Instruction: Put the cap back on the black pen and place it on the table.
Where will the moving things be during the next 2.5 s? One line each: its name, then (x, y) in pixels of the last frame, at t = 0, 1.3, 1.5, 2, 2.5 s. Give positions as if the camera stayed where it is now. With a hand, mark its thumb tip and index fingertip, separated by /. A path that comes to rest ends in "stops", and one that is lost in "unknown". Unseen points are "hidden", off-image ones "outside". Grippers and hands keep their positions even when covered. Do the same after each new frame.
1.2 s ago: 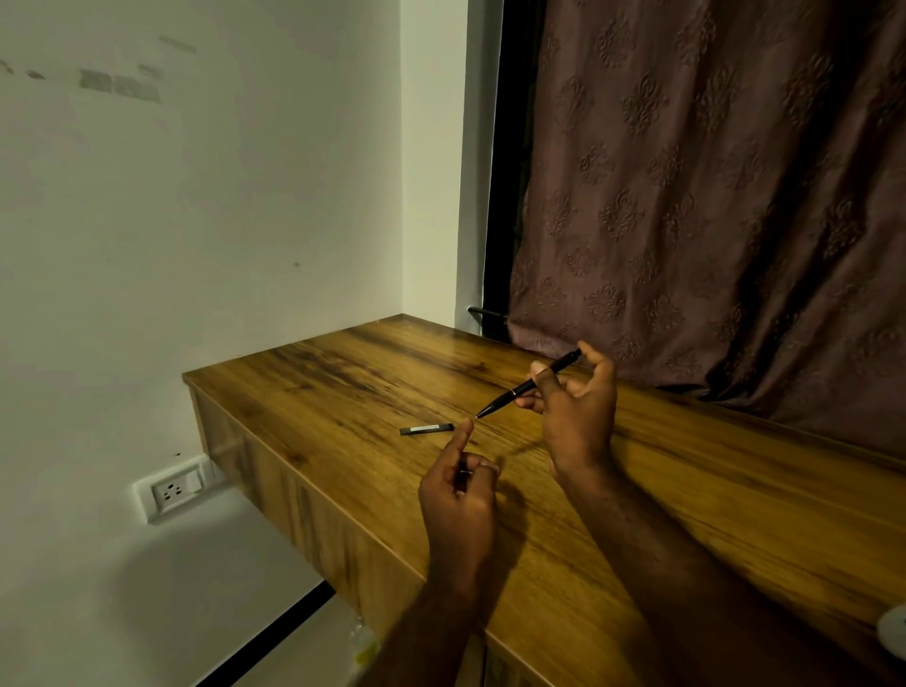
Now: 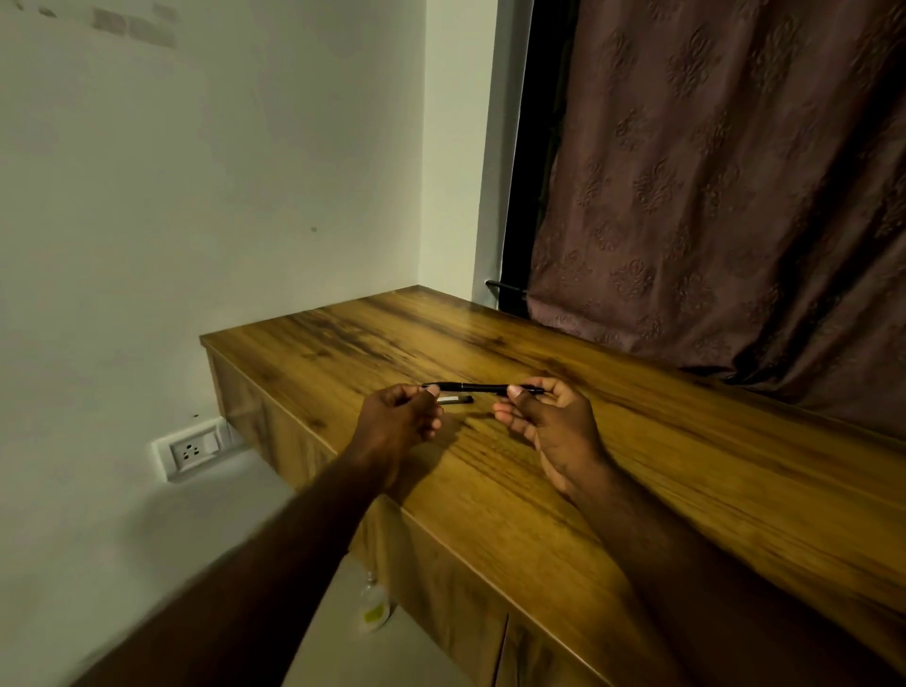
black pen: (484, 388) (462, 413) stops
left hand: (438, 390)/(436, 399) (403, 416)/(409, 413) (407, 407)/(409, 408) (412, 411)/(410, 411) (419, 372)/(413, 375)
right hand: (509, 390)/(518, 381) (483, 416)/(478, 405) (483, 417)/(478, 404) (482, 411)/(478, 401) (488, 374)/(480, 376)

